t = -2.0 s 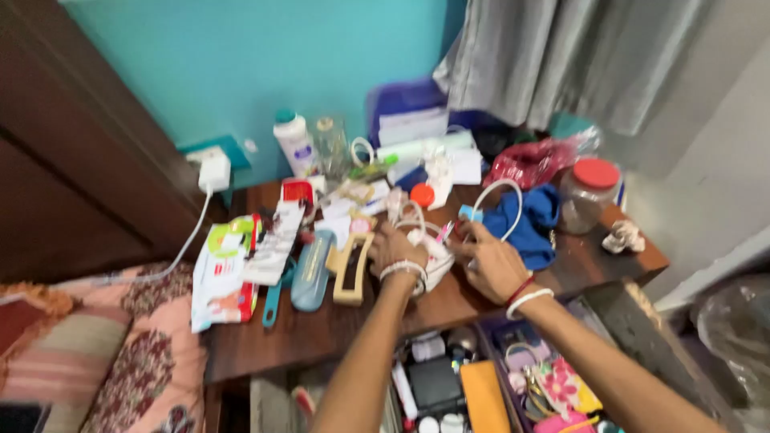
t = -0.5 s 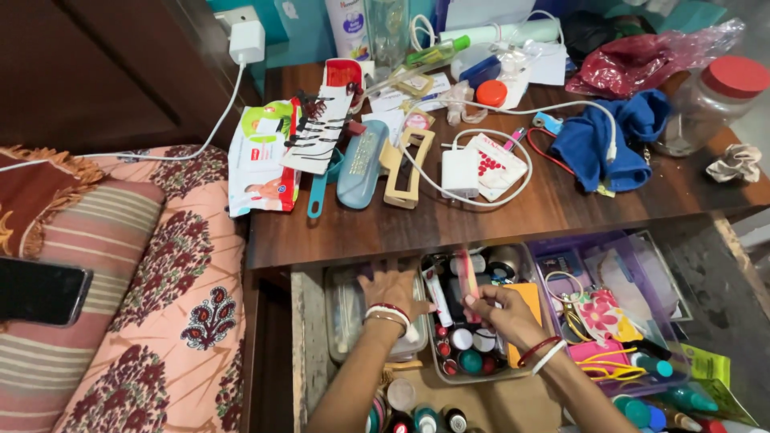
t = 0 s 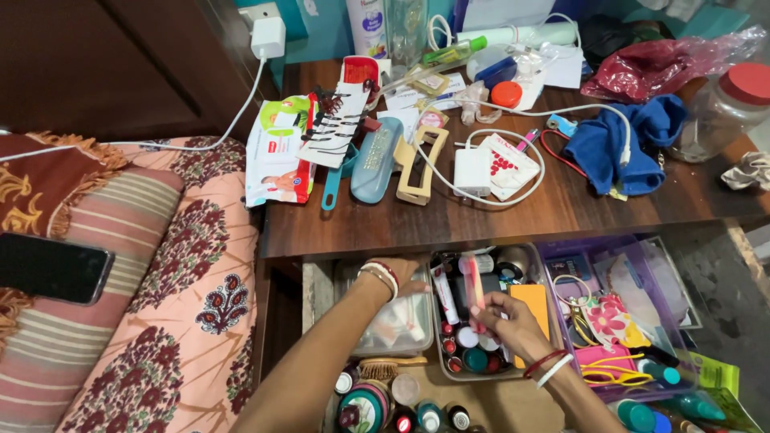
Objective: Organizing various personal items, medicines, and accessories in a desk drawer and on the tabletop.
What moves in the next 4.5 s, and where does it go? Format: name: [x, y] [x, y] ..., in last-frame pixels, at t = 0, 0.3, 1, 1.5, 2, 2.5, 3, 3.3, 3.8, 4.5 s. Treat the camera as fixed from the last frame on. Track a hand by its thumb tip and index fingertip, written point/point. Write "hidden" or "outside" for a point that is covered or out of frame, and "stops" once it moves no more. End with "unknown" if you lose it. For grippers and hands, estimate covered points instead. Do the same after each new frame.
slim pink and cream case: [474, 289] [467, 298] [427, 320] [463, 327] [458, 328] [452, 330] [446, 332] [449, 326] stops
clear plastic container lid: [387, 313] [390, 317] [364, 310] [373, 312] [370, 313] [368, 309] [379, 308] [378, 305] [377, 309] [386, 314]
small white sachet: hidden hidden hidden hidden [423, 322] [403, 303] hidden hidden hidden hidden
left hand: [431, 290]/[423, 262] [433, 292]/[413, 261] [396, 305]/[368, 271] [398, 303]/[370, 268] [396, 304]/[363, 269] [393, 303]/[362, 268] [422, 305]/[390, 277] [436, 299]/[404, 268] [422, 327]/[405, 278] [408, 287]/[418, 268]
right hand: [475, 310]/[473, 312] [465, 319]/[467, 320] [433, 330]/[434, 334] [469, 337]/[471, 341] [422, 291]/[417, 294] [410, 335]/[414, 303] [453, 317]/[471, 295] [459, 319]/[465, 305] [433, 330]/[430, 306] [411, 375]/[424, 372]

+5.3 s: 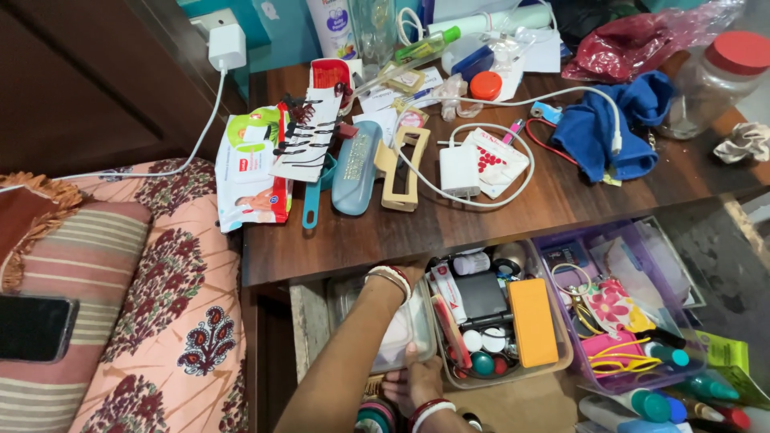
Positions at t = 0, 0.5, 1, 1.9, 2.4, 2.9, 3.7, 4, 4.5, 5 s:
clear plastic container lid: [385, 325] [388, 326] [373, 307] stops
white charger with cable: [458, 170] [458, 170] [458, 170] [479, 135] [529, 52] outside outside outside [557, 35] outside
left hand: [418, 268]/[429, 246] [417, 271]/[434, 249] [440, 317]/[441, 303] [497, 164]/[458, 146] [543, 85]/[496, 48] unknown

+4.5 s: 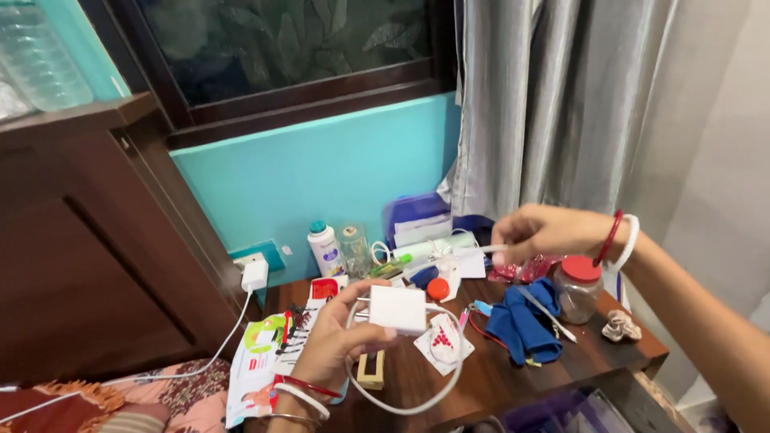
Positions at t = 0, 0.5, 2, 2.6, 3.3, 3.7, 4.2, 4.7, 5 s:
white charger with cable: [397, 309] [294, 289] [521, 400] outside outside outside outside outside hidden
left hand: [389, 329]/[388, 286] [279, 296]/[284, 278] [485, 372]/[507, 373] outside outside outside outside outside outside
right hand: [493, 261]/[504, 270] [444, 258]/[441, 253] [576, 395]/[545, 387] outside outside outside outside outside outside

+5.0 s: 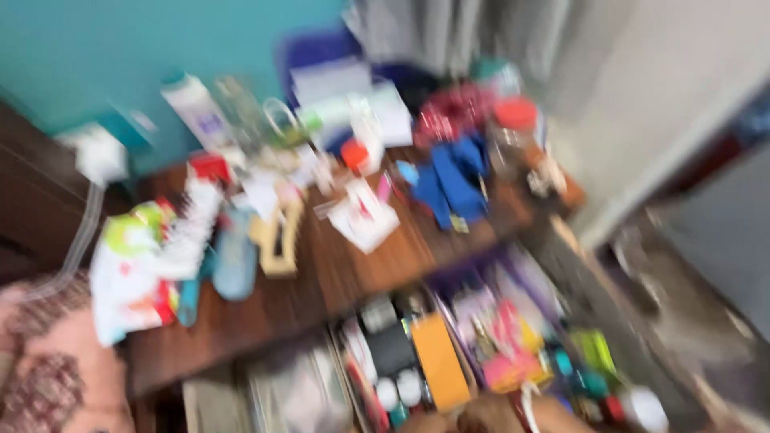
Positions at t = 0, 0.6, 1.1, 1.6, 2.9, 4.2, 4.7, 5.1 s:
white cards with red bindis: [363, 215] [353, 229] [352, 224] [343, 226] hidden hidden hidden hidden
square white paper: [391, 118] [391, 118] [391, 118] [391, 139] [350, 220] [335, 218] [328, 215] [329, 210]
long folded white paper: [371, 142] [371, 142] [371, 142] [371, 142] [377, 151] [362, 226] [356, 224] [358, 220]
left hand: [413, 407]/[408, 397] [341, 259]/[340, 259] [351, 228]/[350, 219] [340, 231]/[324, 214] [344, 227]/[350, 214] [343, 230]/[352, 216] [339, 225]/[348, 215] [340, 219]/[349, 210]
right hand: [473, 427]/[466, 423] [358, 234]/[380, 199] [351, 229]/[357, 195] [386, 142]/[409, 131] [375, 144]/[380, 143] [375, 151]/[378, 121] [394, 145]/[383, 125] [378, 137]/[371, 114]

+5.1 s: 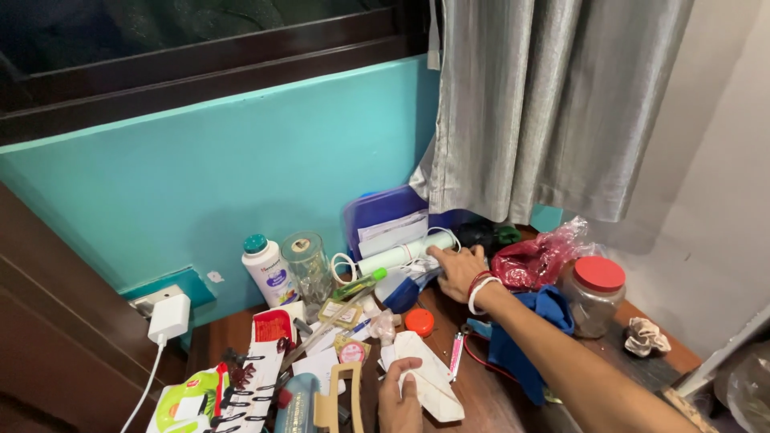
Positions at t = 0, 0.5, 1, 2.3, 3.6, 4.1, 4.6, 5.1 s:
Hansaplast bandage packet: [423, 272] [456, 264] [433, 381] outside hidden hidden hidden hidden
pink nail clipper: [457, 354] [457, 354] [457, 354] [457, 354] [457, 354] [451, 394] [442, 379] [442, 379]
small jar with blue lid: [398, 291] [398, 291] [398, 291] [398, 291] [398, 291] [398, 291] [396, 291] [514, 370]
blue cloth: [527, 343] [527, 343] [527, 343] [527, 343] [521, 329] [529, 330] stops
left hand: [409, 376]/[418, 364] [409, 377]/[403, 361] [414, 385]/[405, 357] outside [463, 369]/[446, 364] [427, 404]/[412, 387] [417, 399]/[401, 369] [421, 400]/[406, 376]
right hand: [443, 278]/[434, 254] [469, 255]/[477, 252] [459, 400]/[464, 368] outside [513, 378]/[516, 335] [465, 394]/[448, 373] [399, 309]/[390, 272] [535, 390]/[507, 360]

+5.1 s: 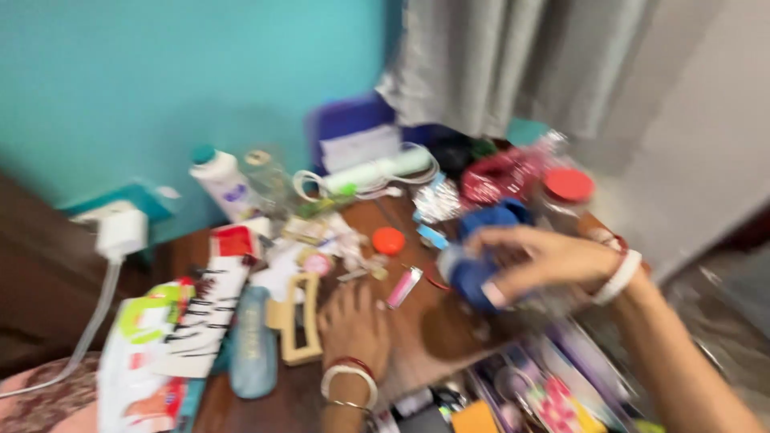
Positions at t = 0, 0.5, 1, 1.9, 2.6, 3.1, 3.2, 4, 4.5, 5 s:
small jar with blue lid: [469, 277] [518, 362] hidden hidden hidden [499, 367] [499, 367] [499, 367] [499, 367] hidden
small jar with orange lid: [387, 241] [387, 241] [387, 241] hidden [498, 356] [532, 375] [519, 353] [533, 359] [512, 349] hidden
blue cloth: [493, 229] [493, 229] [476, 242] [445, 279] [605, 395] outside [538, 416] [530, 423] [529, 366] [345, 322]
left hand: [378, 305]/[364, 284] [398, 309]/[373, 287] [372, 295]/[357, 282] [429, 249]/[434, 236] [498, 364]/[489, 340] [520, 411]/[513, 398] [510, 411]/[507, 400] [476, 415]/[476, 410] [409, 359]/[411, 354] [334, 326]/[341, 314]
right hand: [485, 295]/[462, 267] [513, 383]/[546, 371] [468, 247]/[484, 225] [458, 262]/[454, 229] [610, 364]/[608, 351] [546, 372]/[547, 376] [533, 359]/[532, 360] [535, 359]/[537, 363] [520, 334]/[532, 337] [332, 346]/[341, 295]

